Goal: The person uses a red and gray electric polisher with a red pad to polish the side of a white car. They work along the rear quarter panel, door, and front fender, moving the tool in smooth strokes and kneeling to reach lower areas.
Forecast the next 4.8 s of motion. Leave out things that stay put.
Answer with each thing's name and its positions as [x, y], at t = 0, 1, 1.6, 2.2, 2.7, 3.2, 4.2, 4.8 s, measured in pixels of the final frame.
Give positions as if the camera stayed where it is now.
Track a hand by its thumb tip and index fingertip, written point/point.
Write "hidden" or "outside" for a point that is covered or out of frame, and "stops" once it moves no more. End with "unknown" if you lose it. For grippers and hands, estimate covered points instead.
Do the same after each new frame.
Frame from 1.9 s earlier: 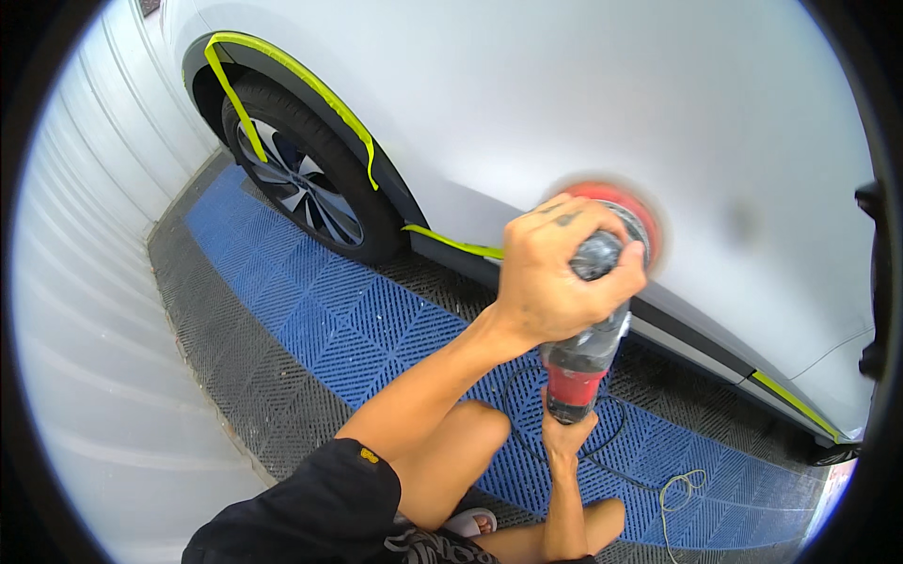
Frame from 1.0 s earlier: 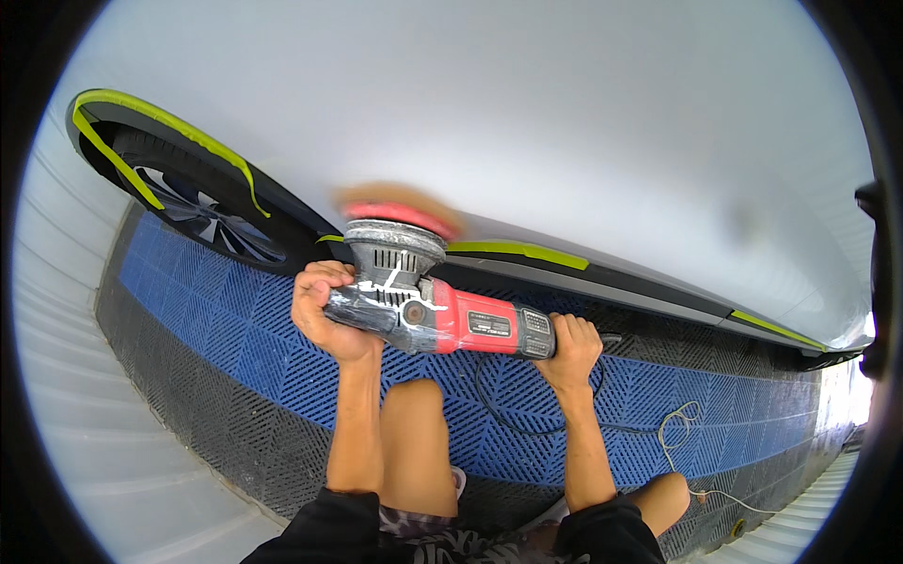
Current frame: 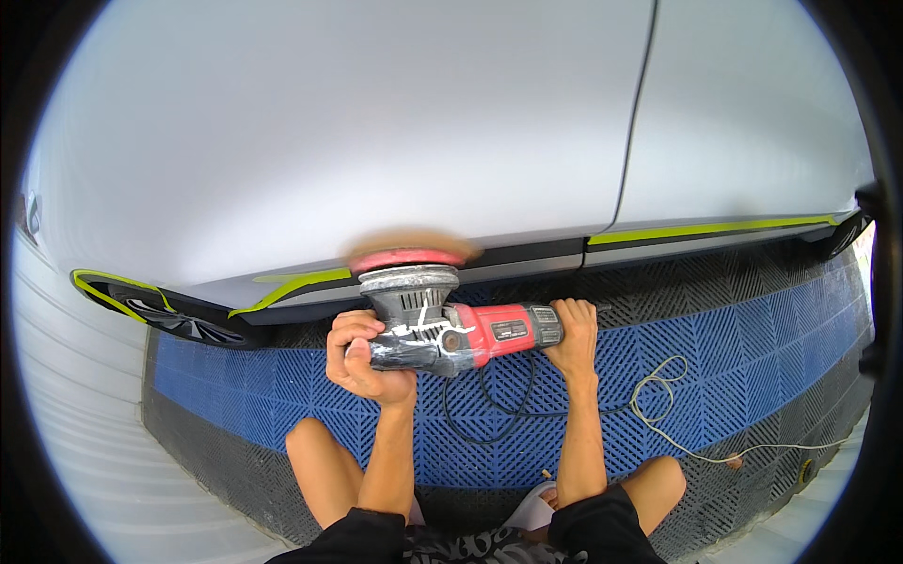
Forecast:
red and gray electric polisher: [451, 330] [650, 274] [457, 295] [298, 323] [420, 317] [537, 294] [356, 302] [507, 210]
left hand: [357, 341]/[371, 334] [736, 275]/[728, 216] [412, 261]/[355, 213] [191, 295]/[192, 277] [339, 256]/[306, 226] [590, 227]/[557, 178] [240, 261]/[220, 232] [550, 108]/[466, 19]
right hand: [540, 325]/[551, 310] [567, 360]/[588, 330] [491, 379]/[501, 365] [466, 375]/[469, 350] [516, 387]/[526, 363] [549, 380]/[556, 360] [487, 358]/[499, 337] [542, 309]/[552, 284]

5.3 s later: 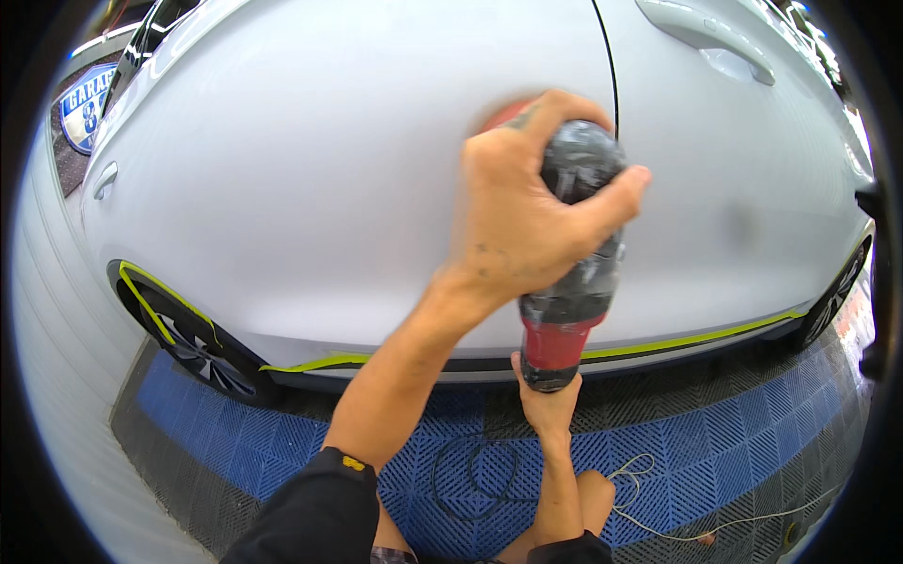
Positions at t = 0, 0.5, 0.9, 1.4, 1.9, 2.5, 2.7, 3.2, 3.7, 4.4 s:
red and gray electric polisher: [573, 257] [342, 242] [384, 168] [640, 77] [267, 131] [236, 105] [369, 73] [655, 106] [389, 9] outside
left hand: [624, 181]/[603, 143] [257, 134]/[257, 123] outside/[335, 6] outside outside [143, 89]/[171, 89] outside/[250, 15] outside outside outside
right hand: [515, 360]/[525, 362] [460, 366]/[477, 335] [470, 374]/[509, 325] [567, 364]/[623, 322] [411, 381]/[439, 330] [526, 225]/[519, 148] [656, 274]/[660, 216] [707, 302]/[721, 286] [619, 177]/[636, 152] [717, 53]/[720, 38]

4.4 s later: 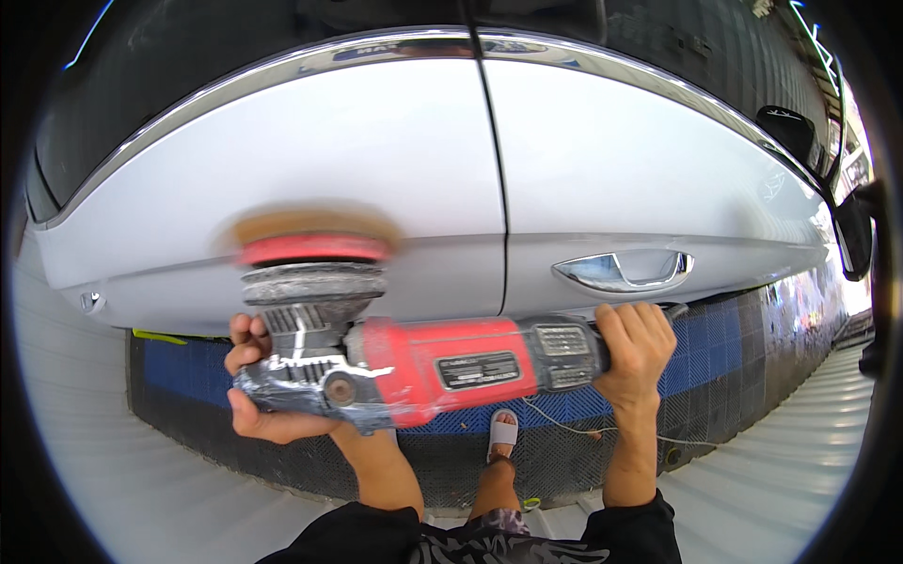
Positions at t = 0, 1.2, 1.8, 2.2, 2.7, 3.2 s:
red and gray electric polisher: [370, 360] [289, 289] [185, 279] [428, 251] [381, 260] [153, 287]
left hand: [228, 395]/[251, 352] [159, 147]/[171, 132] [93, 153]/[109, 143] outside [320, 15]/[325, 30] [86, 156]/[98, 151]
right hand: [585, 325]/[601, 314] [446, 452]/[462, 407] [380, 457]/[395, 407] [512, 472]/[530, 427] [417, 494]/[438, 479] [245, 471]/[259, 454]

